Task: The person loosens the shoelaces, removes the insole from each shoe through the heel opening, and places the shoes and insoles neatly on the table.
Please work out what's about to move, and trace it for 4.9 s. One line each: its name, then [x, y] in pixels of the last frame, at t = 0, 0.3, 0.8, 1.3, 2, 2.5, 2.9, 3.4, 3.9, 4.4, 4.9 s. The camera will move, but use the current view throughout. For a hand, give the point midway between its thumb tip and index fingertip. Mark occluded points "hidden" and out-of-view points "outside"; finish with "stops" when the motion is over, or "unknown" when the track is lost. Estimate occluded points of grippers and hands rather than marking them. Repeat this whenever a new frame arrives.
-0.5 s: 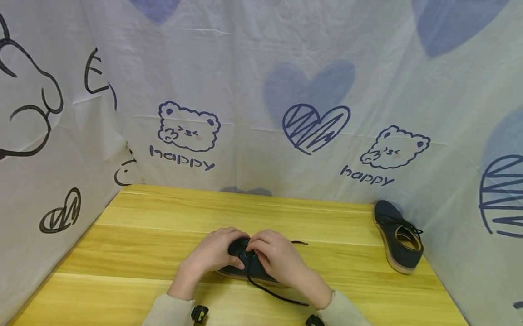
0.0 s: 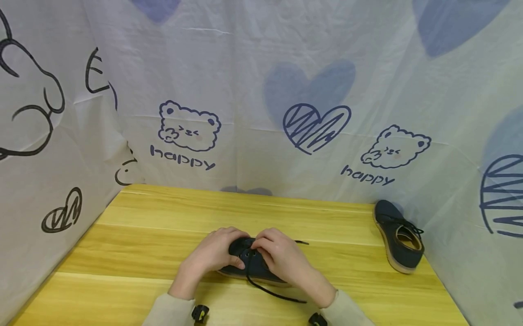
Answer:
right hand: [253, 245] [256, 245] [260, 239] [268, 233] [270, 234] [262, 237] [257, 241] [258, 243] [262, 240] [269, 236] [274, 237]

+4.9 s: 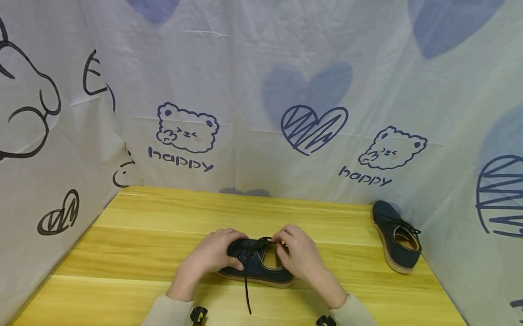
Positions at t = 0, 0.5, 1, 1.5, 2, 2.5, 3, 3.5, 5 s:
right hand: [273, 238] [270, 237] [257, 243] [255, 246] [256, 244] [265, 239] [279, 234] [281, 237] [256, 244]

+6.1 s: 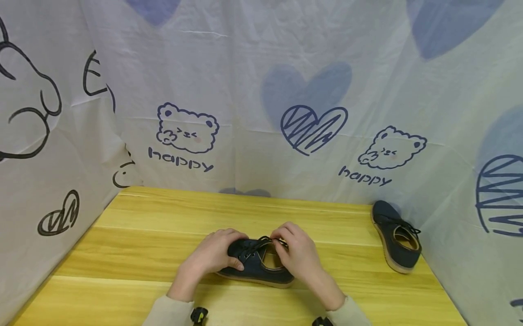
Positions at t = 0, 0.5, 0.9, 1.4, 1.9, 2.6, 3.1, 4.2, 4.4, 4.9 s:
navy lace-up shoe: [253, 263] [253, 262] [253, 262] [253, 262] [253, 261] [254, 261] [255, 260] [263, 254] [261, 255] [256, 255]
left hand: [246, 249] [246, 249] [246, 249] [246, 249] [246, 248] [247, 243] [253, 252] [252, 239] [251, 237] [247, 236]
right hand: [270, 235] [284, 229] [300, 230] [309, 244] [303, 256] [287, 235] [277, 240] [279, 250] [275, 253] [269, 250]

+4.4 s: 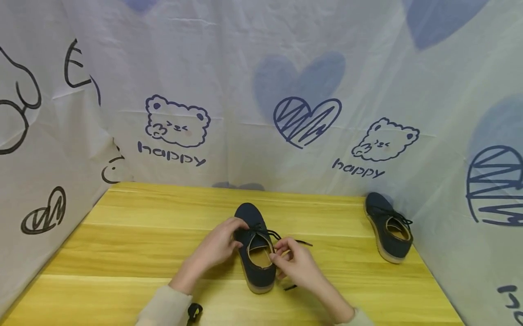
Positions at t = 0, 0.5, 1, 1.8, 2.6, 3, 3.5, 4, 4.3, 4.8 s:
left hand: [244, 232] [240, 231] [243, 235] [243, 235] [235, 234] [230, 232] [228, 232] [233, 234] [239, 234] [237, 220]
right hand: [269, 247] [263, 244] [258, 238] [258, 236] [268, 234] [273, 233] [274, 232] [269, 232] [264, 233] [264, 236]

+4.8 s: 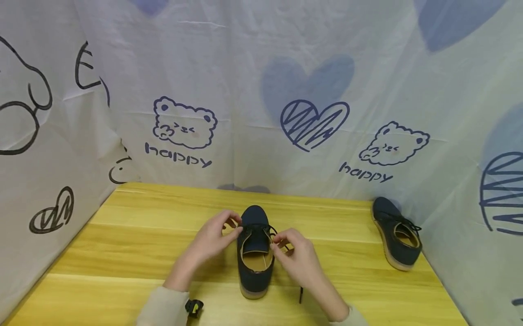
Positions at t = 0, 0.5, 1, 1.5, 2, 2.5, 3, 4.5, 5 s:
tan insole: [256, 263] [256, 263] [256, 263] [256, 262] [271, 263] [284, 255] [286, 248] [282, 249] [280, 246]
left hand: [242, 222] [246, 210] [252, 212] [249, 214] [249, 218] [242, 224] [234, 236] [241, 242] [241, 242]
right hand: [269, 240] [258, 263] [255, 268] [257, 270] [276, 271] [293, 258] [296, 246] [276, 240] [276, 241]

